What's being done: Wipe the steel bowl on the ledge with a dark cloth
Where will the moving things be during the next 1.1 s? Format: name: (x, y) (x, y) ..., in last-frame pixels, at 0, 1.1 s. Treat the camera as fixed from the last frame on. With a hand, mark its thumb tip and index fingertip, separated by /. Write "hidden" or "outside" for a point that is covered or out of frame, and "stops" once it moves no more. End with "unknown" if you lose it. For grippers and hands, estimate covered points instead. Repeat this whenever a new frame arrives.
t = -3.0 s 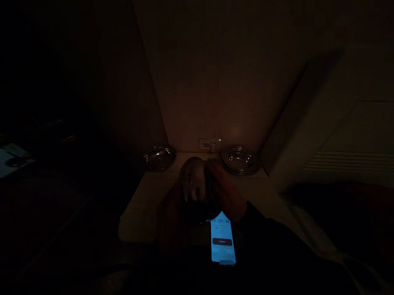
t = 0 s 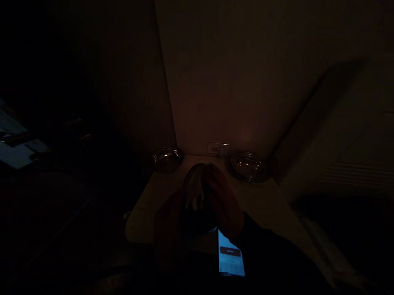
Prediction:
dark cloth: (209, 195) (218, 190)
right hand: (205, 210)/(194, 189) (215, 177)/(204, 167)

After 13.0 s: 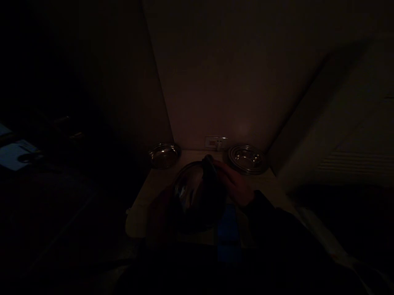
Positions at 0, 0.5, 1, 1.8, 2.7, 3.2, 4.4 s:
steel bowl: hidden (194, 187) (195, 186) (197, 183) (201, 189) (203, 192) (206, 196)
dark cloth: (213, 188) (229, 200) (237, 185) (207, 182) (216, 177) (208, 186) (220, 181)
right hand: (215, 176)/(207, 167) (228, 210)/(225, 195) (233, 189)/(230, 174) (210, 196)/(203, 182) (215, 188)/(212, 174) (202, 210)/(196, 192) (218, 188)/(212, 175)

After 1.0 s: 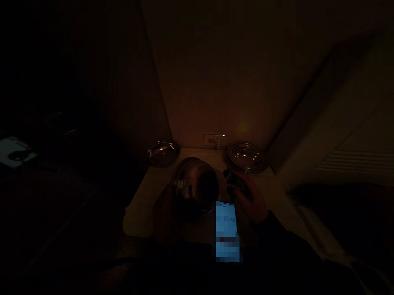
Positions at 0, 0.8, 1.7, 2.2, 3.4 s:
steel bowl: (192, 184) (194, 182) (198, 188) (201, 190) (203, 195)
dark cloth: (235, 184) (205, 180) (214, 176) (205, 184) (218, 179)
right hand: (231, 187)/(228, 172) (207, 195)/(200, 180) (212, 186)/(210, 172) (199, 209)/(193, 191) (216, 186)/(209, 173)

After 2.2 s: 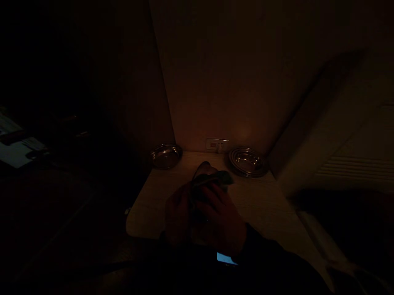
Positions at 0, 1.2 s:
dark cloth: (208, 185) (220, 181)
right hand: (202, 209)/(197, 191) (218, 188)/(212, 175)

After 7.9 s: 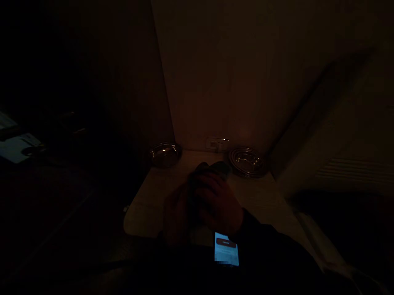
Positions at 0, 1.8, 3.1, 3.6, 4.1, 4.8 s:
steel bowl: (199, 192) (197, 190) (194, 190) (192, 184) (191, 186) (187, 182)
dark cloth: (208, 176) (213, 197) (219, 180) (220, 197) (237, 189) (231, 196)
left hand: (189, 185)/(197, 187) (176, 184)/(183, 181) (182, 190)/(182, 188) (188, 185)/(190, 180) (211, 197)/(214, 191) (220, 190)/(220, 181)
right hand: (200, 206)/(194, 195) (201, 237)/(198, 240) (216, 180)/(214, 173) (229, 182)/(224, 181) (249, 181)/(242, 170) (237, 178)/(225, 178)

